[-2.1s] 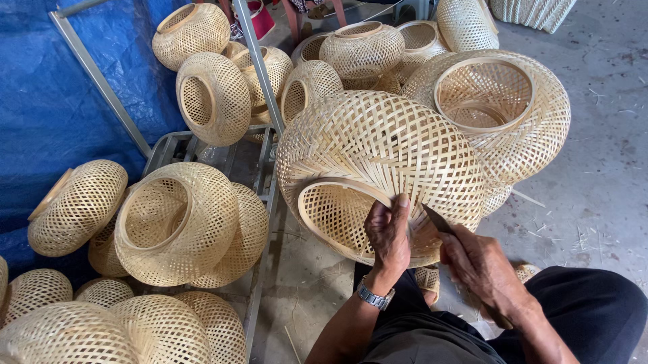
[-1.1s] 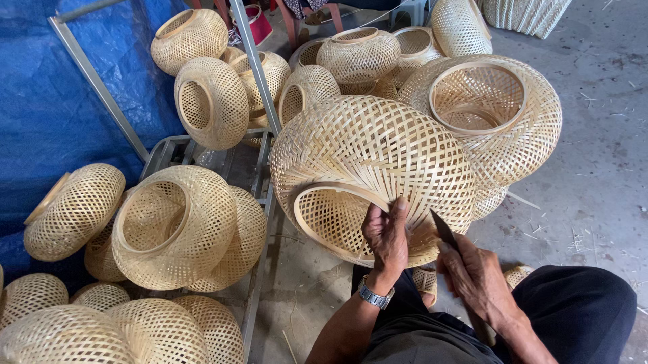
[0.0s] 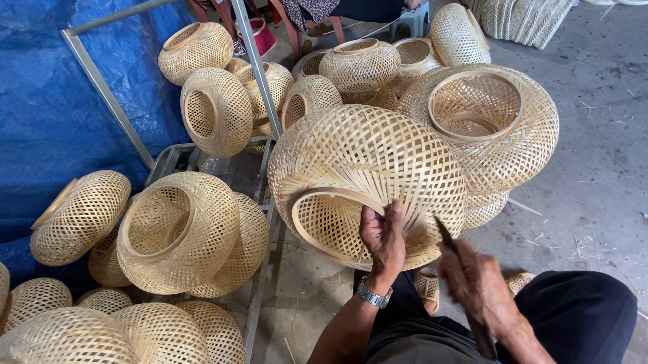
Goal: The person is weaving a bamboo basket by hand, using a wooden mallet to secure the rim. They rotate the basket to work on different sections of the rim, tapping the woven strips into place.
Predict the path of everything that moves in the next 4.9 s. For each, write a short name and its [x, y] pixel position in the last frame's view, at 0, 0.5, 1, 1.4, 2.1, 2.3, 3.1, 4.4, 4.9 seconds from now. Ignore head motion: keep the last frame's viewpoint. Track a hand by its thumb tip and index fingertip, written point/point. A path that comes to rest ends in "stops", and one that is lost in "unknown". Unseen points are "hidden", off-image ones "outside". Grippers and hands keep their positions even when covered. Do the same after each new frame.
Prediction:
knife with long wooden handle: [465, 283] [477, 257] [476, 254] [476, 252] [472, 244] [470, 240] [466, 230] [476, 243] [481, 273]
left hand: [396, 206]/[393, 205] [405, 209]/[394, 194] [377, 197]/[379, 183] [394, 192]/[393, 189] [390, 174]/[392, 174] [403, 186]/[394, 175] [399, 187]/[390, 173] [379, 173]/[376, 170] [394, 184]/[392, 181]
right hand: [447, 254]/[440, 257] [447, 230]/[463, 215] [447, 226]/[463, 209] [449, 223]/[463, 207] [440, 222]/[462, 183] [433, 219]/[459, 179] [430, 210]/[456, 172] [473, 203]/[468, 194] [466, 241]/[459, 232]

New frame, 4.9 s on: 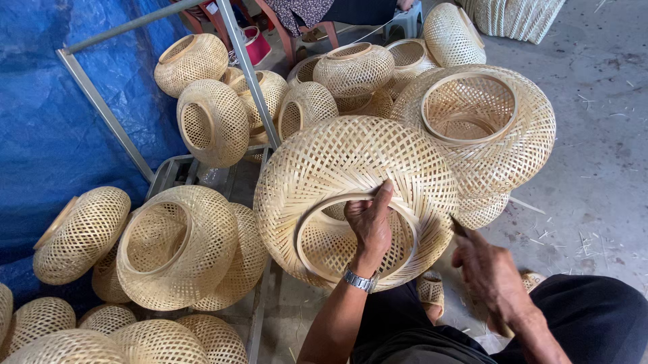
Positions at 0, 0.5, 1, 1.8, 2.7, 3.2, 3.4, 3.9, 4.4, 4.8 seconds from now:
round woven bamboo basket: [356, 202] [358, 205] [359, 207] [360, 208] [366, 206] [368, 206] [370, 207] [368, 206] [364, 206] [363, 207]
knife with long wooden handle: [480, 275] [461, 266] [457, 268] [463, 263] [471, 249] [465, 247] [467, 252] [458, 272] [457, 277] [455, 270]
left hand: [387, 189]/[385, 186] [394, 193]/[392, 190] [397, 196]/[395, 193] [400, 198]/[398, 195] [397, 199]/[396, 195] [395, 200]/[393, 195] [395, 201]/[394, 196] [396, 199]/[393, 192] [394, 197]/[390, 190] [400, 199]/[400, 190]
right hand: [463, 244]/[457, 234] [433, 247]/[429, 227] [429, 240]/[433, 237] [432, 232]/[440, 230] [433, 220]/[426, 235] [430, 229]/[421, 211] [430, 230]/[425, 214] [429, 233]/[428, 248] [429, 240]/[429, 249] [427, 235]/[433, 236]

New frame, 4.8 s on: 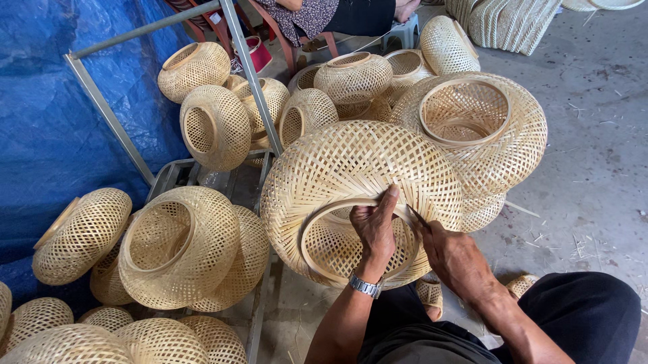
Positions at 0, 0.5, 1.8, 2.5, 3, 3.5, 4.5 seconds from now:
knife with long wooden handle: [451, 266] [449, 274] [445, 270] [442, 272] [433, 271] [449, 275] [441, 265]
right hand: [423, 232]/[429, 233] [422, 240]/[424, 242] [424, 247]/[418, 230] [418, 245]/[422, 235] [419, 247]/[421, 235] [429, 243]/[428, 240] [421, 229]/[429, 233]

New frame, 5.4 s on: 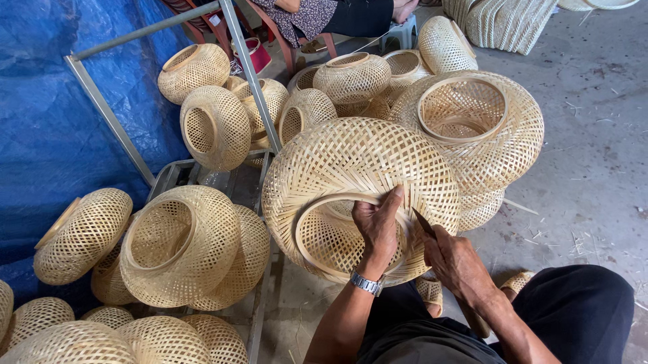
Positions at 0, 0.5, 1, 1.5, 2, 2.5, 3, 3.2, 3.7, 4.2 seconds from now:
knife with long wooden handle: [449, 272] [442, 270] [478, 254] [475, 256] [474, 256] [471, 255] [472, 253] [482, 257] [456, 271] [451, 270]
left hand: [397, 193]/[392, 188] [398, 191]/[394, 187] [395, 200]/[384, 189] [387, 193]/[383, 201] [405, 202]/[392, 188] [405, 200]/[396, 190] [409, 207]/[396, 195] [404, 204]/[391, 196] [417, 215]/[398, 193] [416, 216]/[400, 197]
right hand: [427, 242]/[430, 243] [419, 239]/[425, 238] [447, 222]/[473, 188] [439, 229]/[465, 197] [438, 231]/[464, 198] [436, 228]/[458, 196] [436, 227]/[462, 195] [459, 215]/[471, 200] [434, 229]/[432, 232] [431, 245]/[429, 225]

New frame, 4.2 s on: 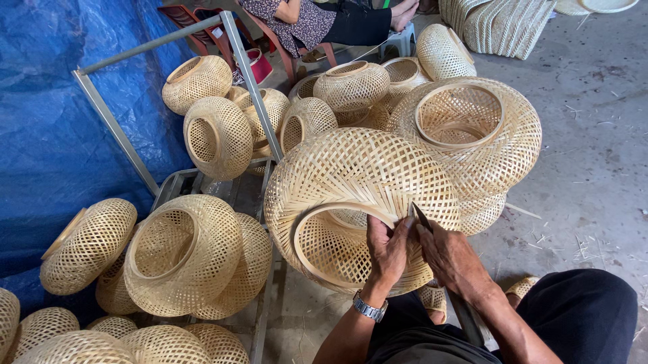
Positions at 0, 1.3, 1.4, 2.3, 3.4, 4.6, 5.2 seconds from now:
knife with long wooden handle: [447, 274] [479, 212] [476, 213] [469, 228] [467, 234] [473, 255] [476, 241]
left hand: [410, 220]/[395, 201] [411, 226]/[397, 205] [410, 226]/[396, 206] [408, 227]/[394, 209] [399, 225]/[386, 206] [387, 212]/[377, 207] [393, 208]/[390, 189]
right hand: [427, 248]/[424, 228] [428, 212]/[429, 193] [427, 213]/[429, 192] [423, 222]/[416, 198] [422, 221]/[421, 205] [440, 237]/[460, 199] [440, 227]/[460, 181]

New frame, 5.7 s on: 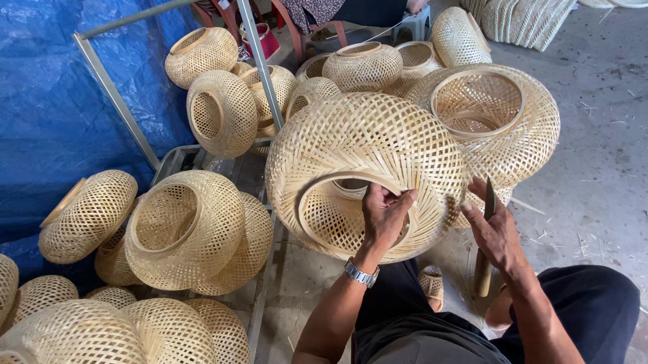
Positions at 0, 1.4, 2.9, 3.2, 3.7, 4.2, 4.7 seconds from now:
round woven bamboo basket: [367, 177] [366, 172] [374, 193] [370, 199] [369, 200] [371, 197] [381, 197]
knife with long wooden handle: [486, 238] [488, 269] [457, 246] [452, 247] [461, 243] [490, 256] [496, 241]
left hand: [412, 194]/[401, 178] [387, 168]/[388, 157] [408, 199]/[414, 189] [408, 200]/[414, 193] [403, 202]/[409, 195] [390, 197]/[386, 192] [410, 201]/[406, 200]
right hand: [464, 206]/[479, 179] [477, 238]/[469, 228] [438, 230]/[445, 218] [431, 230]/[439, 221] [433, 224]/[430, 221] [458, 233]/[458, 218] [455, 226]/[485, 188]

